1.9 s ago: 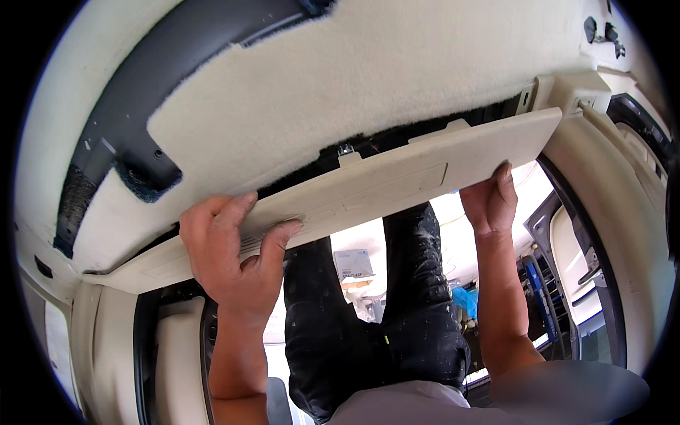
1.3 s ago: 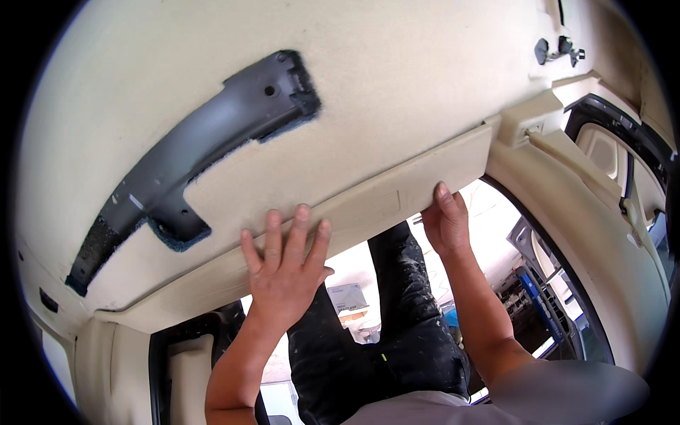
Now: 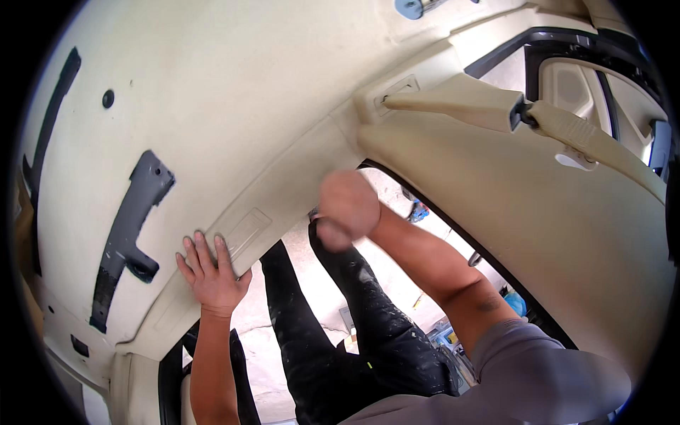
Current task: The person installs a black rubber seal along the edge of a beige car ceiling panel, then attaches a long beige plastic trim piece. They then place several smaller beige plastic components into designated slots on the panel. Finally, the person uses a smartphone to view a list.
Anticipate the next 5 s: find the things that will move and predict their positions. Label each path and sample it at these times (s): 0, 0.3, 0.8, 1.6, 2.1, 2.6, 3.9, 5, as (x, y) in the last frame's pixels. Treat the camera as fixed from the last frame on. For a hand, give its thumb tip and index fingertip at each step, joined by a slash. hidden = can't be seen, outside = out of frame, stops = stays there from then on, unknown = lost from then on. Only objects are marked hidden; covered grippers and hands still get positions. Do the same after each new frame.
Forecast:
long beige plastic sill trim: (242, 228) (225, 259) (181, 304) (170, 308) (179, 297) stops
left hand: (245, 263)/(218, 233) (255, 263)/(225, 231) (136, 311)/(119, 318) (141, 308)/(123, 309) (145, 300)/(117, 284) (153, 314)/(142, 312) (142, 270)/(127, 266) (155, 314)/(150, 308)
right hand: (309, 205)/(326, 200) (262, 222)/(278, 226) (203, 330)/(211, 323) (158, 302)/(151, 298) (155, 293)/(144, 288) (155, 268)/(158, 256) (155, 246)/(158, 233) (161, 278)/(174, 272)

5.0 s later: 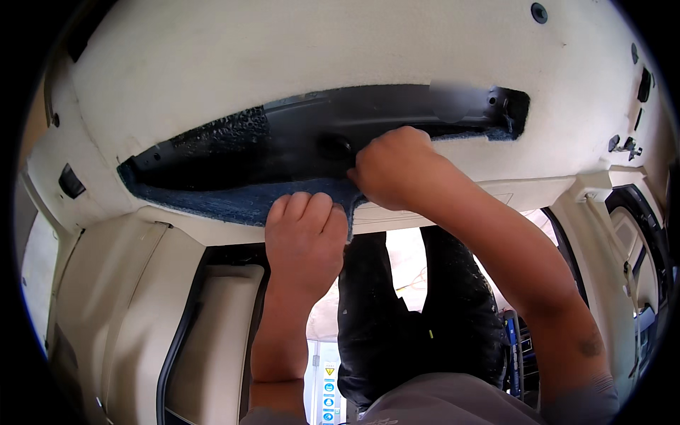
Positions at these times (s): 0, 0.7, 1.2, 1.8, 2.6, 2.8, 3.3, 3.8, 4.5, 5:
long beige plastic sill trim: (377, 218) (377, 218) (377, 218) (377, 218) (377, 218) (332, 198) (333, 181) (341, 189) (341, 189) (335, 195)
left hand: (331, 224)/(336, 216) (312, 223)/(328, 203) (323, 235)/(332, 213) (320, 229)/(324, 208) (302, 166)/(260, 140) (252, 194)/(214, 192) (256, 189)/(218, 185) (105, 227)/(127, 220) (192, 214)/(203, 215) (242, 198)/(219, 202)
right hand: (359, 179)/(383, 182) (385, 217)/(388, 216) (385, 215)/(393, 222) (387, 216)/(389, 210) (401, 141)/(399, 128) (408, 134)/(405, 120) (423, 120)/(419, 106) (426, 128)/(423, 112) (413, 144)/(412, 134) (412, 142)/(409, 128)

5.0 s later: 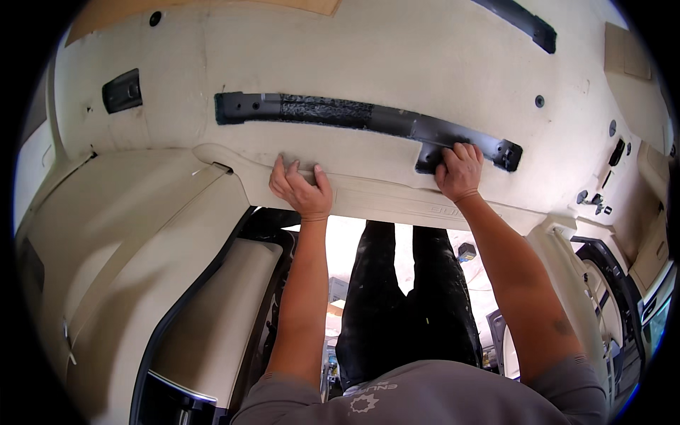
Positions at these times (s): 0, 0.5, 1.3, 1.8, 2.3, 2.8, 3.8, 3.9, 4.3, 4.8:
long beige plastic sill trim: (367, 199) (370, 198) (393, 202) stops
open cardboard box of trim parts: (212, 5) (212, 5) (212, 5) (212, 5) (212, 5) (212, 5) outside outside outside outside
left hand: (311, 171)/(289, 168) (270, 196)/(276, 192) (263, 214)/(274, 218) (291, 161)/(288, 166) (396, 149)/(378, 125) (388, 167)/(374, 134) (414, 165)/(398, 137) (416, 163)/(400, 135) (419, 162)/(401, 134) (421, 161)/(405, 133)
right hand: (443, 166)/(444, 157) (450, 162)/(450, 153) (458, 155)/(458, 145) (445, 165)/(448, 157) (429, 170)/(432, 161) (420, 170)/(424, 161) outside outside outside (573, 5)/(563, 4)

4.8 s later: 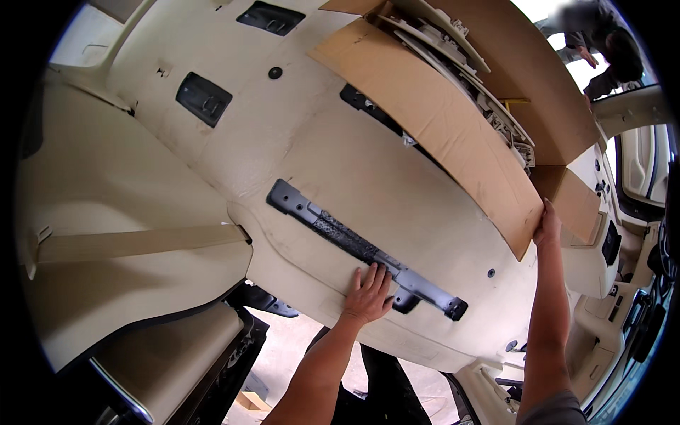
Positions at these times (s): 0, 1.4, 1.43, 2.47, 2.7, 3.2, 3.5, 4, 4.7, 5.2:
open cardboard box of trim parts: (483, 117) (426, 63) stops
beige rectangular plastic latch cover: hidden (237, 6) (228, 18) (206, 88) (211, 86) outside outside stops
left hand: (390, 298)/(386, 275) (284, 123)/(266, 107) (284, 123)/(268, 107) (291, 120)/(275, 118) (295, 132)/(278, 118) (290, 138)/(272, 121) (292, 143)/(275, 132) (286, 147)/(270, 136) (245, 16)/(230, 11) (240, 14)/(228, 9)
right hand: (541, 197)/(534, 196) (318, 62)/(310, 48) (283, 64)/(277, 54) (233, 104)/(247, 96) (230, 88)/(244, 88) outside outside outside (377, 0)/outside (373, 3)/(378, 1)

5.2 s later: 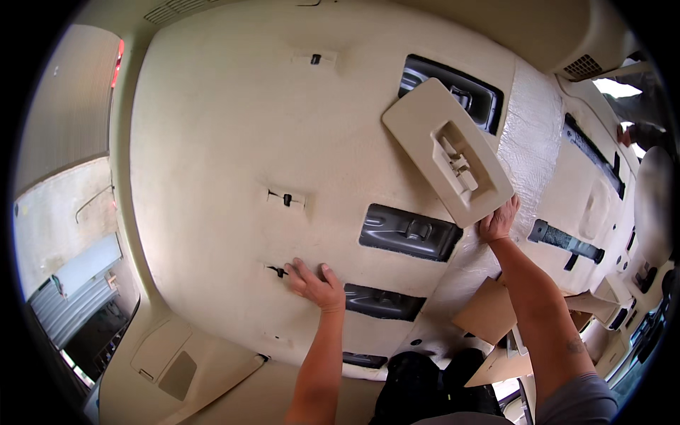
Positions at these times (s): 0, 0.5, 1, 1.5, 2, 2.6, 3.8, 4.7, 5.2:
left hand: (323, 261)/(296, 255) (299, 205)/(286, 198) (295, 210)/(283, 204) (284, 182)/(268, 173) (344, 92)/(326, 72) (338, 91)/(322, 73) (377, 86)/(357, 70) (257, 295)/(281, 264) (279, 295)/(300, 261)
right hand: (490, 205)/(493, 190) (487, 211)/(492, 193) (482, 216)/(492, 198) (480, 213)/(486, 202) (477, 215)/(483, 203) (474, 217)/(481, 207) (377, 328)/(390, 329) (304, 359)/(314, 347) (315, 349)/(317, 342)

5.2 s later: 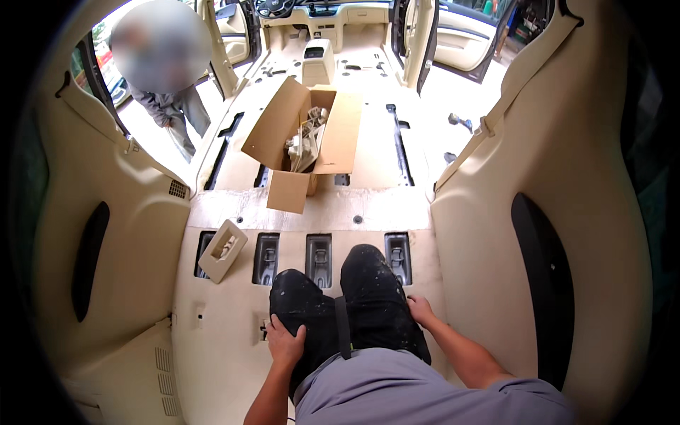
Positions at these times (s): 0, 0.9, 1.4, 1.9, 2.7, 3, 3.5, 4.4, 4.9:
beige rectangular plastic latch cover: (223, 251) (223, 251) (223, 251) (223, 251) (223, 251) (223, 251) (223, 251) (238, 301) (242, 299)
beige rectangular plastic latch cover: hidden hidden (295, 150) (281, 140) (310, 297) (327, 300) (314, 284) (300, 251) (370, 41)
left hand: (303, 329)/(271, 316) (305, 303)/(277, 290) (309, 179)/(291, 172) (276, 164)/(276, 163) (284, 259)/(292, 265) (276, 268)/(277, 272) (237, 252)/(249, 256) (238, 321)/(240, 315) (242, 326)/(239, 326)
right hand: (405, 296)/(405, 296) (360, 242)/(366, 228) (354, 263)/(360, 258) (350, 262)/(356, 259) (342, 290)/(342, 284) (346, 304)/(344, 301) (337, 291)/(336, 291) (319, 262)/(313, 258) (371, 39)/(365, 42)

